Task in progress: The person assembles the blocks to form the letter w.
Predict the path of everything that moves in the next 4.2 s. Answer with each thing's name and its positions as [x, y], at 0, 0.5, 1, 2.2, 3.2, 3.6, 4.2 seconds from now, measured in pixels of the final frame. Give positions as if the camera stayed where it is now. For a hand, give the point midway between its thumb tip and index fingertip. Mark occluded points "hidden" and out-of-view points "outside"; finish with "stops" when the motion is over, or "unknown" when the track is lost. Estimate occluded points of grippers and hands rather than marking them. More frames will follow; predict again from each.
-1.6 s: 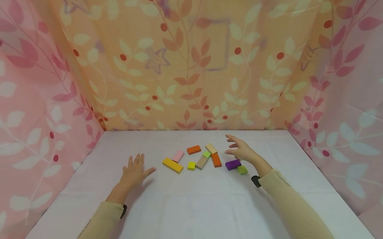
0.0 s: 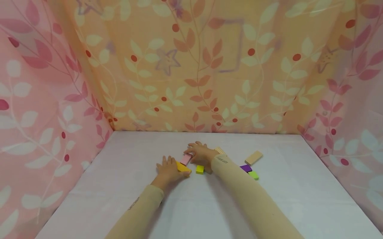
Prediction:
long yellow block: [183, 168] [182, 169] [175, 175] [178, 186] [185, 179] stops
pink block: [187, 159] [186, 159] [184, 160] [181, 164] stops
left hand: [180, 167] [180, 169] [174, 174] [178, 186] [185, 189] [187, 188] [179, 172]
right hand: [186, 158] [187, 160] [186, 161] [180, 165] [181, 161] [180, 161] [184, 162]

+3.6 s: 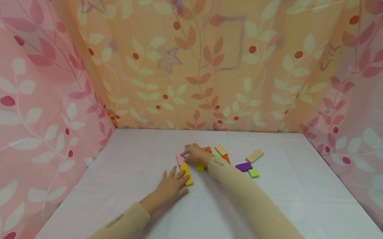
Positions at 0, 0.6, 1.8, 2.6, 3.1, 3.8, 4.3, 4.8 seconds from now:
small yellow square block: [200, 167] [200, 167] [200, 167] [199, 180] [199, 184] stops
left hand: [188, 185] [179, 169] [182, 163] unknown
right hand: [181, 159] [185, 160] [201, 166] [198, 183] [199, 183] [198, 182] [212, 163] [211, 164]

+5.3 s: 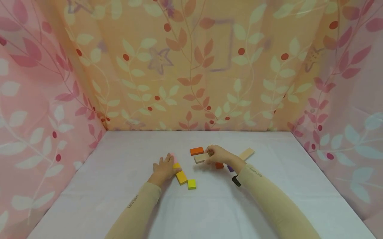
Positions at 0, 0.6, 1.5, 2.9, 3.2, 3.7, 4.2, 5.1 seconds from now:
plain wooden block: [202, 158] [202, 160] [199, 170] [199, 173] stops
right hand: [204, 160] [201, 158] [198, 170] [197, 172] [198, 168] [204, 153] [200, 151] [204, 146]

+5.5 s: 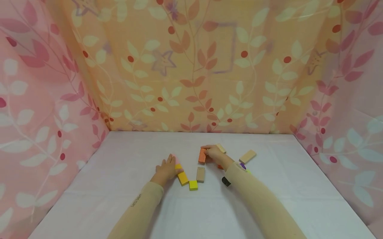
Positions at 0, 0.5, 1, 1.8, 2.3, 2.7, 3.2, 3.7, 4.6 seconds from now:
right hand: [202, 151] [202, 156] [201, 159] [200, 162] [200, 161] [200, 161] [206, 157] [202, 161] [221, 160]

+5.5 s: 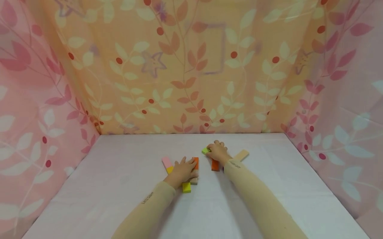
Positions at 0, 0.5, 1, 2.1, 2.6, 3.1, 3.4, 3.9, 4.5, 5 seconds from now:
right hand: [206, 152] [203, 155] [201, 156] [216, 163] [212, 161] [209, 163] [210, 163] [210, 162] stops

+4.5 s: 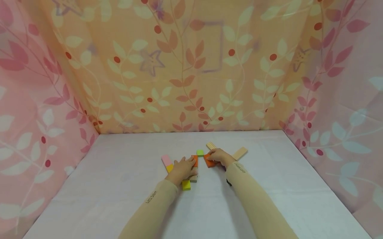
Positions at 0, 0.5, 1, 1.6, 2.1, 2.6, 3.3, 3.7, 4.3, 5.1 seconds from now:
purple block: [228, 168] [228, 168] [228, 168] [228, 168] [230, 166] [230, 166] [228, 164] [225, 162] [219, 173] [215, 174]
right hand: [207, 158] [206, 158] [210, 156] [224, 158] [229, 164] [230, 167] [228, 166] [223, 165] [219, 173] [217, 175]

